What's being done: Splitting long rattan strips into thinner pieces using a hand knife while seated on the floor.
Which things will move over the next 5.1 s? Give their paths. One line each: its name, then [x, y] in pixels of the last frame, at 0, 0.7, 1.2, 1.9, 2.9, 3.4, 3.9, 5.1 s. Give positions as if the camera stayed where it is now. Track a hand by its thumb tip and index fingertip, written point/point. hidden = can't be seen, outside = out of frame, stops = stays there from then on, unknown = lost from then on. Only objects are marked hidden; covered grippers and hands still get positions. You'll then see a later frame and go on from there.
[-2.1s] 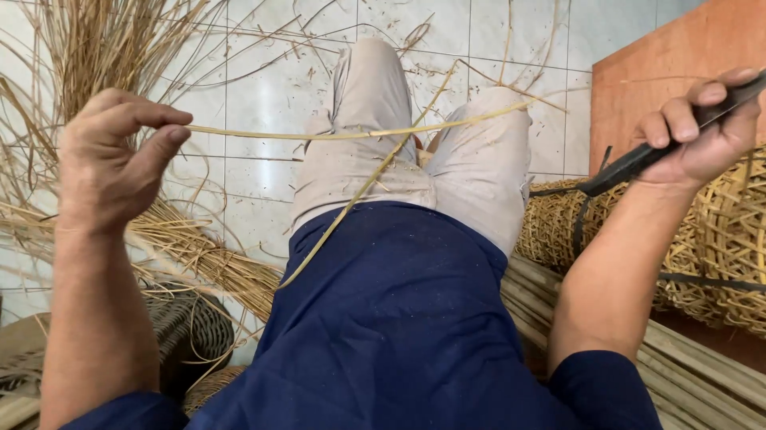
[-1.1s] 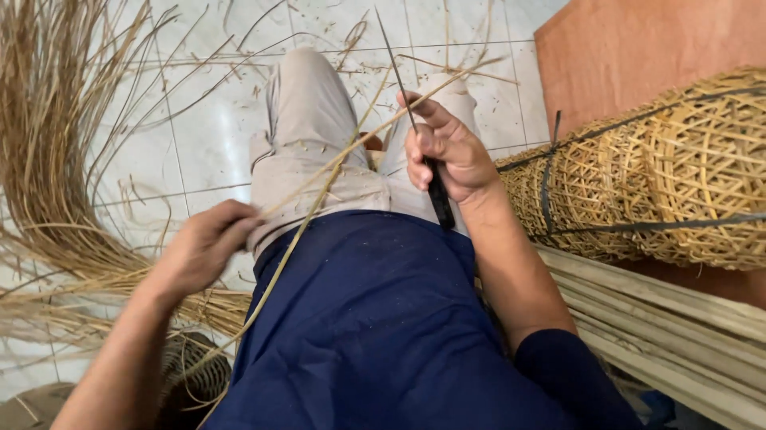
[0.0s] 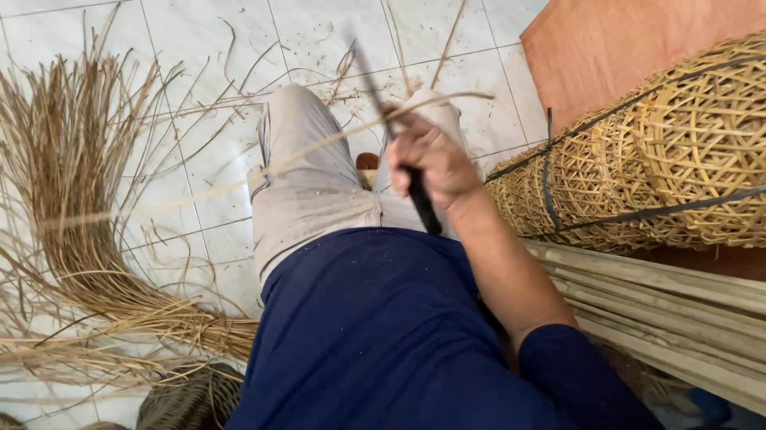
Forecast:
black-handled knife: [390, 134] [351, 200] [407, 154] [353, 203] [395, 184] [384, 173] [411, 167] [351, 206]
long thin rattan strip: [227, 189] [326, 217] [327, 216] [343, 208] [326, 214] [329, 216] [364, 203] [339, 226]
left hand: [75, 277]/[68, 212] [307, 238]/[312, 232] [263, 273]/[272, 273] [332, 222]/[341, 227] [294, 242]/[305, 237] [288, 250]/[301, 254] [343, 219]/[348, 228] [323, 246]/[331, 244]
right hand: [396, 150]/[387, 110] [366, 216]/[344, 181] [417, 172]/[400, 138] [371, 222]/[343, 189] [397, 199]/[378, 177] [392, 176]/[374, 168] [414, 169]/[393, 167] [371, 226]/[351, 191]

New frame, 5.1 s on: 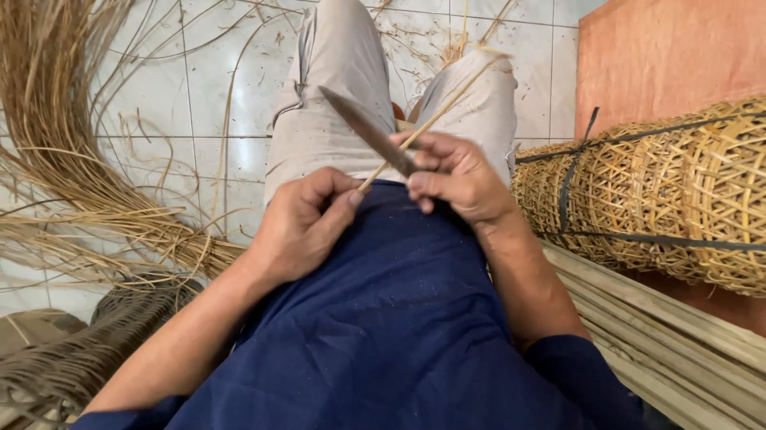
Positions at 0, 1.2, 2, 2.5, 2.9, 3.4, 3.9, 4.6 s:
black-handled knife: [393, 155] [384, 161] [379, 175] [388, 178] [495, 127] [528, 147] [516, 92] [394, 151]
long thin rattan strip: [376, 174] [403, 139] [393, 139] [413, 145] [380, 157] [328, 138] [386, 151] [372, 173]
left hand: [355, 192]/[363, 191] [387, 169]/[392, 169] [383, 180]/[382, 194] [380, 183]/[389, 182] [331, 182]/[344, 178] [302, 164]/[317, 154] [328, 188]/[333, 194] [355, 191]/[358, 188]
right hand: [409, 184]/[397, 139] [393, 186]/[400, 141] [391, 199]/[378, 148] [405, 200]/[390, 159] [496, 149]/[501, 99] [511, 131]/[501, 116] [515, 97]/[499, 60] [407, 180]/[390, 144]

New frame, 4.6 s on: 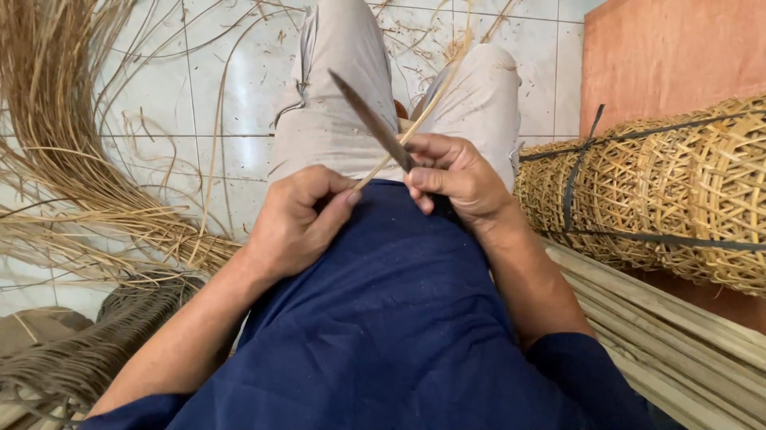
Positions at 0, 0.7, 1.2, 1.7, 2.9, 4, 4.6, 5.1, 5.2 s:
black-handled knife: [395, 149] [452, 126] [462, 123] [395, 156] [379, 165] [498, 65] [480, 62] [380, 150] [378, 151]
long thin rattan strip: [373, 172] [364, 153] [410, 152] [414, 138] [407, 143] [395, 127] stops
left hand: [356, 190]/[359, 187] [336, 160]/[338, 157] [376, 187]/[387, 175] [380, 165]/[390, 159] [389, 172]/[391, 173] [355, 158]/[359, 167] [345, 156]/[344, 142] [370, 149]/[374, 160] [373, 149]/[372, 156]
right hand: [408, 179]/[392, 143] [455, 139]/[435, 109] [466, 117]/[444, 111] [404, 179]/[395, 121] [393, 188]/[371, 130] [485, 31]/[488, 53] [466, 53]/[479, 72] [389, 167]/[368, 130] [387, 169]/[370, 133]

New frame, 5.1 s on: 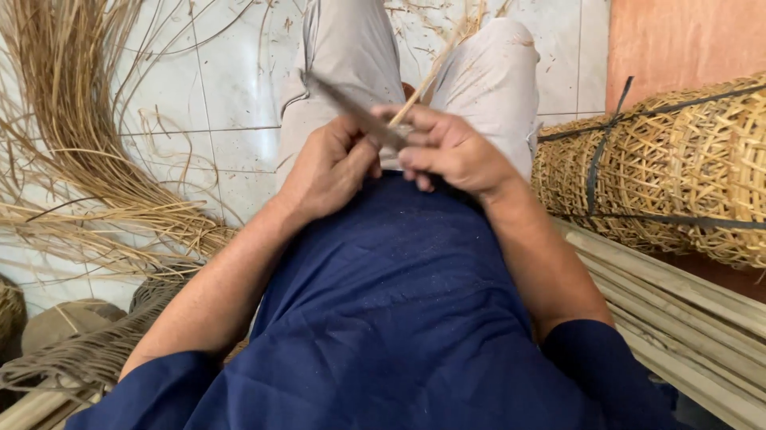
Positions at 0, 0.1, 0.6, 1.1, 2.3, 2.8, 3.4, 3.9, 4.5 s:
black-handled knife: [388, 137] [386, 139] [380, 145] [379, 148] [412, 169] [453, 131] [394, 165] [383, 163] [383, 169]
long thin rattan strip: [400, 116] [402, 117] [400, 123] [394, 123] [369, 115] [373, 123] [375, 179] [405, 138] [394, 138]
left hand: [376, 137]/[381, 148] [379, 137]/[379, 144] [372, 145]/[378, 164] [367, 161]/[380, 174] [343, 165]/[361, 146] [360, 149]/[383, 150] [367, 191]/[382, 187] [383, 191]/[389, 171] [378, 177]/[394, 171]
right hand: [397, 155]/[374, 116] [395, 156]/[377, 119] [393, 168]/[371, 123] [389, 168]/[368, 114] [415, 212]/[393, 123] [447, 166]/[421, 125] [407, 186]/[388, 146] [396, 182]/[377, 141] [395, 190]/[377, 116]

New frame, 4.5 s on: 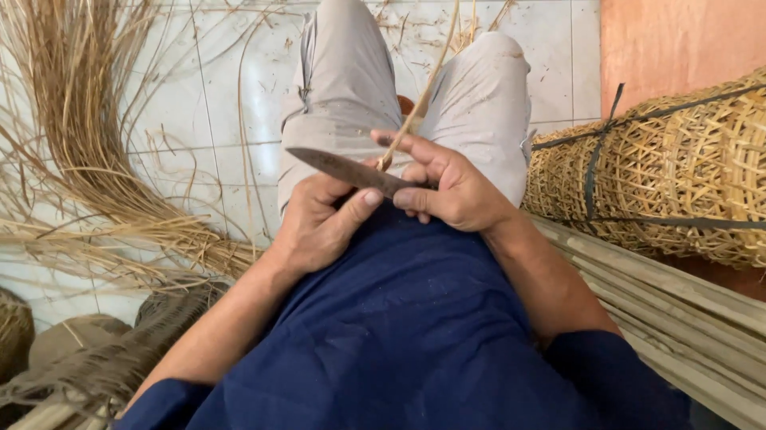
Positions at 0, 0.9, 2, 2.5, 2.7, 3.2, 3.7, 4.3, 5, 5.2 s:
black-handled knife: [381, 182] [398, 144] [368, 153] stops
long thin rattan strip: [390, 152] [353, 120] [389, 166] [389, 171] [388, 172] [381, 173] [377, 179] [386, 167] [396, 197] [395, 198]
left hand: [375, 189]/[391, 183] [325, 154]/[330, 133] [382, 178]/[387, 169] [384, 185]/[390, 179] [381, 182]/[385, 181] [378, 186]/[380, 185] [380, 203]/[376, 206] [375, 185]/[380, 180] [384, 211]/[390, 207] [372, 210]/[377, 211]
right hand: [393, 201]/[374, 132] [408, 163]/[396, 119] [391, 178]/[385, 155] [392, 175]/[380, 165] [394, 173]/[377, 168] [393, 175]/[374, 172] [393, 189]/[379, 191] [393, 163]/[395, 179] [403, 193]/[409, 194] [420, 192]/[421, 195]

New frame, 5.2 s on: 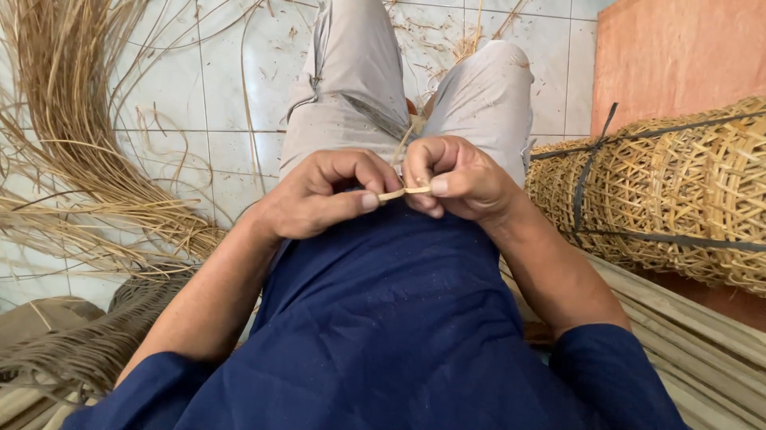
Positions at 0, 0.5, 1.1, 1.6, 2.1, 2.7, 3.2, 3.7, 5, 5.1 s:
long thin rattan strip: [403, 191] [388, 155] [401, 158] [344, 169] [395, 170] [398, 167] [390, 173] [380, 166] [415, 131] [411, 130]
left hand: [379, 202]/[384, 203] [361, 168]/[361, 174] [375, 174]/[376, 180] [320, 187]/[318, 196] [386, 181]/[391, 169] [382, 160]/[385, 146] [377, 194]/[387, 194] [355, 183]/[368, 165] [397, 155]/[401, 159] [386, 157]/[390, 160]
right hand: [430, 187]/[429, 190] [432, 191]/[439, 86] [452, 102]/[401, 120] [553, 42]/[520, 71] [403, 170]/[388, 160] [413, 175]/[401, 167] [402, 198]/[389, 195] [440, 138]/[424, 115] [404, 181]/[381, 124] [403, 174]/[383, 125]

